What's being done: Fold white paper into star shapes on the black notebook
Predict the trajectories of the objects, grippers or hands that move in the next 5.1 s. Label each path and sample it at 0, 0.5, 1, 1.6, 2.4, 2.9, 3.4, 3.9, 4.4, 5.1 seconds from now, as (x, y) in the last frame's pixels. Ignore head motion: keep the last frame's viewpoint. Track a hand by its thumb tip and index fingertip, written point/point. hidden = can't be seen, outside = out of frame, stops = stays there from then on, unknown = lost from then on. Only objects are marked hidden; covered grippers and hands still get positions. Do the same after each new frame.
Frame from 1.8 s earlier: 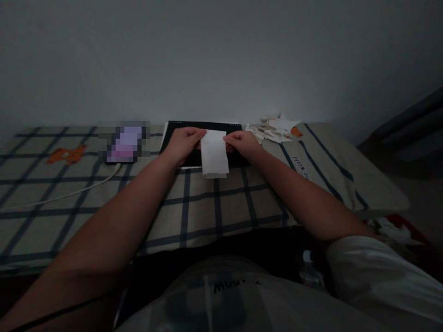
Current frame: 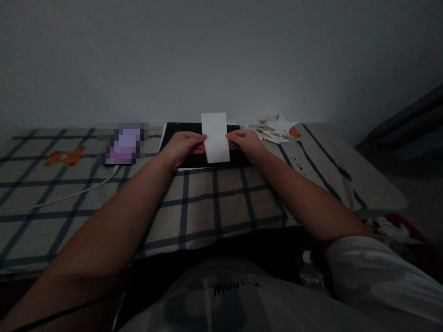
white paper sheet: (215, 137) (213, 135) (215, 135) (216, 132) (215, 127) (217, 123) (221, 123) (212, 150) (217, 151) (217, 152)
left hand: (208, 136)/(205, 141) (206, 135)/(204, 140) (210, 137)/(206, 141) (209, 137)/(206, 142) (208, 138)/(204, 144) (209, 141)/(206, 144) (202, 137)/(203, 137) (199, 144)/(204, 143) (222, 161)/(218, 145) (224, 157)/(217, 145)
right hand: (222, 136)/(225, 139) (218, 137)/(224, 140) (220, 135)/(226, 139) (222, 136)/(225, 139) (220, 134)/(225, 139) (224, 133)/(225, 136) (222, 134)/(227, 140) (221, 148)/(215, 146) (220, 153)/(212, 151) (223, 155)/(213, 150)

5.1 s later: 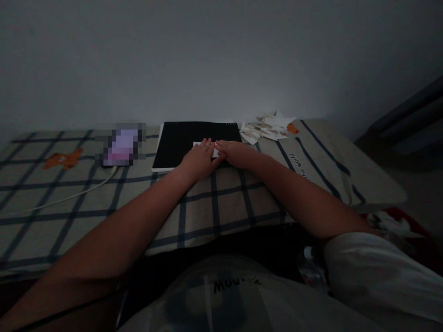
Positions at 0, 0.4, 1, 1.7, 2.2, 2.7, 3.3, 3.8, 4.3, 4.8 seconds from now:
white paper sheet: (215, 150) (213, 150) (213, 149) (218, 149) (216, 153) (215, 149) (214, 148) (220, 147) (217, 135) (214, 141)
left hand: (222, 156)/(215, 144) (222, 156)/(205, 142) (221, 156)/(197, 141) (223, 160)/(216, 145) (224, 162)/(216, 144) (224, 162)/(205, 144) (212, 154)/(205, 142) (216, 151)/(222, 149) (218, 152)/(217, 153) (204, 151)/(208, 147)
right hand: (221, 153)/(212, 149) (221, 154)/(214, 150) (223, 153)/(222, 143) (222, 153)/(222, 144) (220, 152)/(211, 143) (222, 153)/(226, 143) (221, 157)/(219, 142) (222, 147)/(222, 145) (234, 133)/(228, 127) (229, 146)/(226, 144)

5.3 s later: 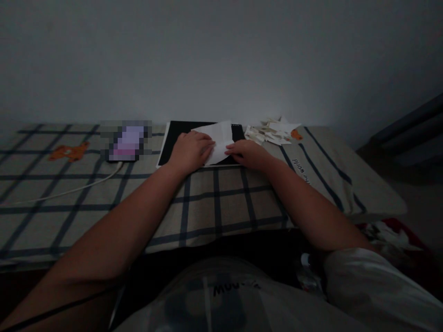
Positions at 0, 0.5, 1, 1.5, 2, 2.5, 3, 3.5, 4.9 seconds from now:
left hand: (211, 149)/(214, 146) (216, 156)/(216, 156) (208, 153)/(206, 157) (219, 159)/(223, 154) (222, 163)/(223, 152) (220, 157)/(214, 149) (211, 154)/(209, 145) (206, 155)/(208, 144) (211, 156)/(210, 142)
right hand: (232, 155)/(223, 156) (227, 155)/(225, 159) (229, 151)/(232, 158) (231, 147)/(226, 148) (231, 144)/(224, 142) (227, 151)/(224, 150) (223, 154)/(218, 153) (224, 156)/(217, 155) (224, 157)/(213, 151)

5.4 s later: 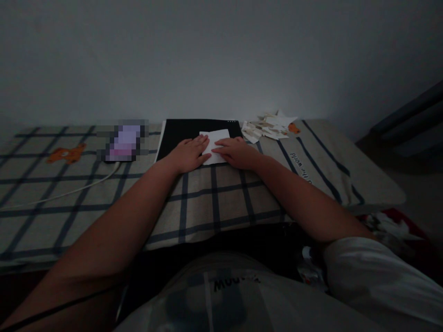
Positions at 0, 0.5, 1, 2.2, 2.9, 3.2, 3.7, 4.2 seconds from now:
left hand: (209, 154)/(208, 140) (208, 154)/(208, 140) (208, 154)/(209, 140) (205, 146)/(208, 141) (203, 146)/(205, 134) (205, 147)/(207, 144) (203, 145)/(207, 143) (204, 156)/(208, 142)

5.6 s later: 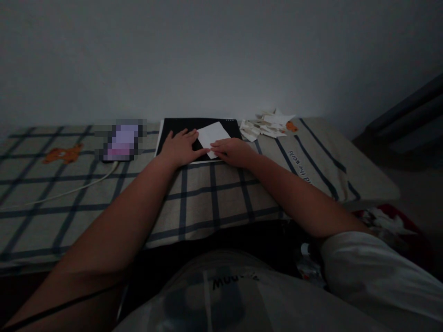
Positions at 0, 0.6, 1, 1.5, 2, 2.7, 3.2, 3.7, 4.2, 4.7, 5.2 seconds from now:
left hand: (207, 149)/(201, 132) (198, 136)/(197, 135) (196, 136)/(195, 136) (204, 142)/(198, 135) (203, 141)/(199, 134) (195, 134)/(194, 132) (201, 140)/(201, 139) (203, 145)/(206, 138) (212, 155)/(216, 145) (204, 141)/(201, 137) (196, 142)/(199, 137)
right hand: (214, 152)/(208, 149) (213, 151)/(210, 150) (214, 153)/(209, 154) (216, 155)/(202, 151) (216, 161)/(210, 163) (219, 163)/(211, 166) (217, 163)/(209, 166) (226, 146)/(220, 142) (223, 151)/(215, 149) (223, 151)/(216, 149) (227, 154)/(211, 153)

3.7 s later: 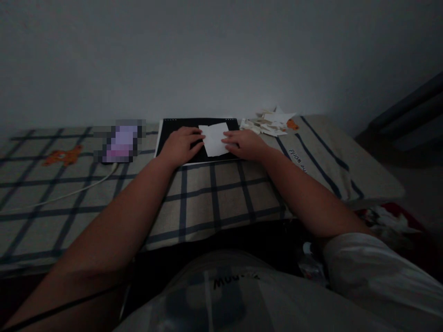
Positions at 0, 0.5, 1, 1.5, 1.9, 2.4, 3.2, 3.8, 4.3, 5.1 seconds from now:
left hand: (203, 145)/(206, 138) (212, 155)/(216, 145) (204, 141)/(201, 136) (196, 142)/(198, 137) (197, 139)/(200, 136) (208, 154)/(209, 153) (204, 154)/(206, 154) (199, 146)/(199, 149) (198, 139)/(199, 137) (208, 145)/(197, 149)
right hand: (226, 146)/(220, 142) (224, 151)/(215, 149) (223, 151)/(217, 149) (227, 154)/(211, 153) (221, 149)/(215, 149) (220, 152)/(216, 149) (224, 153)/(218, 152) (222, 148)/(219, 152) (217, 150)/(217, 153) (222, 142)/(216, 141)

